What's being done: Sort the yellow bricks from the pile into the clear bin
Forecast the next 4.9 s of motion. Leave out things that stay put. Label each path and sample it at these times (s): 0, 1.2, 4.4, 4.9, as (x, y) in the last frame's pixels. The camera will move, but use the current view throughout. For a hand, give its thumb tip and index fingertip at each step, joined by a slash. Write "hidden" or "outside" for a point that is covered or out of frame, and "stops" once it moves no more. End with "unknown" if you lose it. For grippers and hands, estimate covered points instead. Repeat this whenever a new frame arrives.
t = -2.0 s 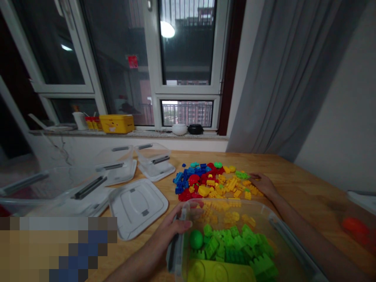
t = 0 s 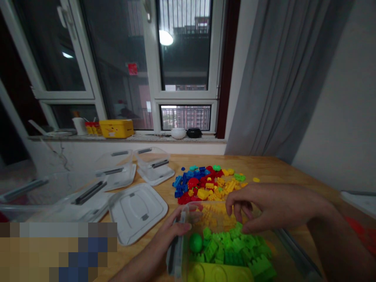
right hand: (246, 234)/(234, 221) (248, 178)/(246, 177) (244, 181)/(244, 180) (243, 180)/(244, 179)

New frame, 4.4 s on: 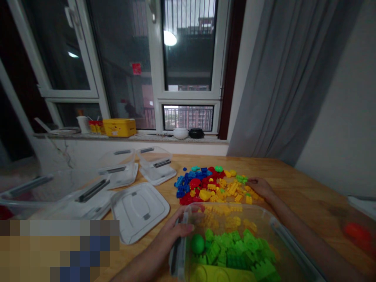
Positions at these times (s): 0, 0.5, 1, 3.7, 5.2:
small green brick: (245, 181) (244, 180) (243, 172) hidden hidden
right hand: (246, 182)/(247, 182) (245, 182)/(247, 181) (245, 169)/(245, 170) (223, 191)/(222, 191) (224, 193)/(223, 193)

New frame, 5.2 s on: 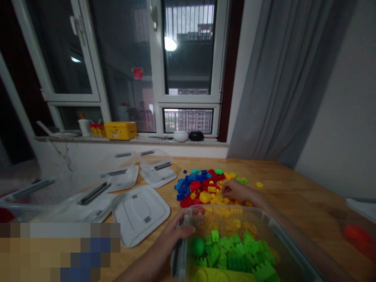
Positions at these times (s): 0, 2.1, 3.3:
right hand: (225, 195)/(223, 196) (235, 186)/(238, 192) (236, 176)/(237, 180)

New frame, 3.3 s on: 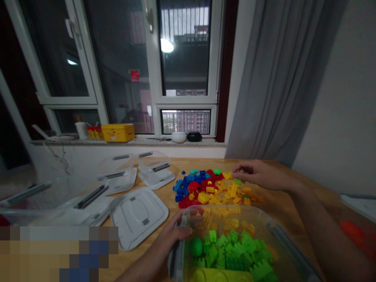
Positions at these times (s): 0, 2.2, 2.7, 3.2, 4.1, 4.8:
small green brick: hidden (236, 178) (235, 179) (241, 209) hidden hidden
right hand: (232, 176)/(234, 179) (234, 175)/(242, 177) (231, 184)/(246, 187) (240, 216)/(244, 214) (233, 184)/(232, 186) (246, 181)/(245, 176)

